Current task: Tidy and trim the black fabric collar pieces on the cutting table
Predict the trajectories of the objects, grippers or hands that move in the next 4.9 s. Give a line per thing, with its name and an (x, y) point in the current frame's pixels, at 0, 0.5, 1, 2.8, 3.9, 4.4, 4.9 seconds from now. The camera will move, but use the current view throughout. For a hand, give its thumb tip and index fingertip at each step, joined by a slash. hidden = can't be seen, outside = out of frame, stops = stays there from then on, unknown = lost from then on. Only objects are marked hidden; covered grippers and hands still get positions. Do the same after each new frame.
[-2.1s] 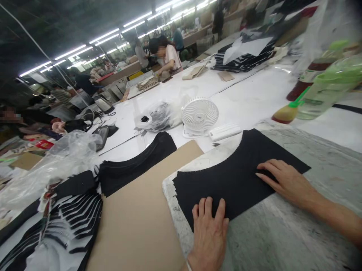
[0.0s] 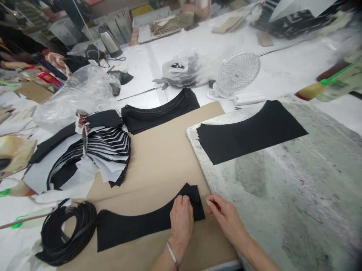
black fabric collar piece: (149, 224) (146, 225) (145, 227) hidden outside hidden outside
left hand: (185, 202)/(190, 204) (183, 203)/(186, 206) (176, 201)/(177, 204) unknown
right hand: (209, 201)/(208, 208) (199, 203)/(194, 199) (199, 202)/(194, 196) (186, 210)/(190, 196) outside outside outside

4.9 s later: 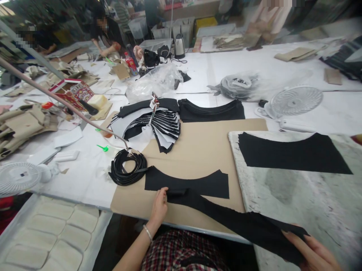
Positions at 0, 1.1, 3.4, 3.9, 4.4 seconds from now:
black fabric collar piece: (229, 218) (240, 213) (274, 156) (272, 154) (284, 155)
left hand: (164, 202)/(169, 190) (170, 202)/(181, 192) unknown
right hand: (285, 231)/(284, 232) (293, 225)/(292, 222) (355, 165)/(358, 168) (357, 163)/(359, 165) (352, 164)/(356, 168)

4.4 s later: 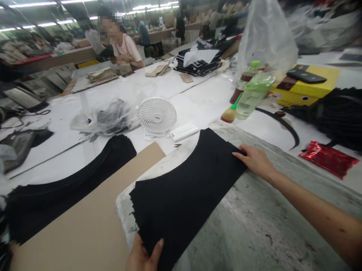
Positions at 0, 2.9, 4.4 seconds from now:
black fabric collar piece: (186, 188) (185, 185) (197, 181)
left hand: (159, 235)/(149, 228) (172, 229)/(180, 217) outside
right hand: (234, 153)/(238, 155) (225, 155)/(222, 151) (200, 247)/(200, 239)

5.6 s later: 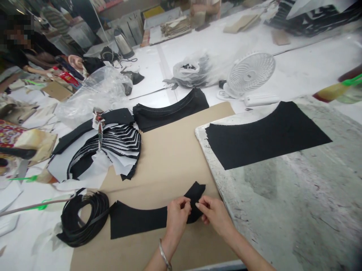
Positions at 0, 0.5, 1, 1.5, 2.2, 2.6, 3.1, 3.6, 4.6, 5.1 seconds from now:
black fabric collar piece: (156, 219) (155, 220) (155, 220) (155, 221) (155, 220) (156, 220) (156, 219) (156, 220) (150, 214) (76, 240)
left hand: (189, 203)/(193, 204) (196, 203)/(196, 206) (190, 200)/(189, 204) (196, 206)/(200, 210) (197, 203)/(197, 200) (196, 202)/(198, 202) (197, 202)/(197, 200) (189, 195)/(185, 197) (133, 195)/(130, 199) outside
right hand: (197, 204)/(200, 210) (196, 207)/(203, 211) (211, 203)/(209, 196) (202, 198)/(207, 206) (200, 196)/(208, 203) (202, 194)/(208, 202) (196, 193)/(204, 201) (208, 197)/(203, 191) (199, 209)/(194, 192) (195, 210)/(194, 191)

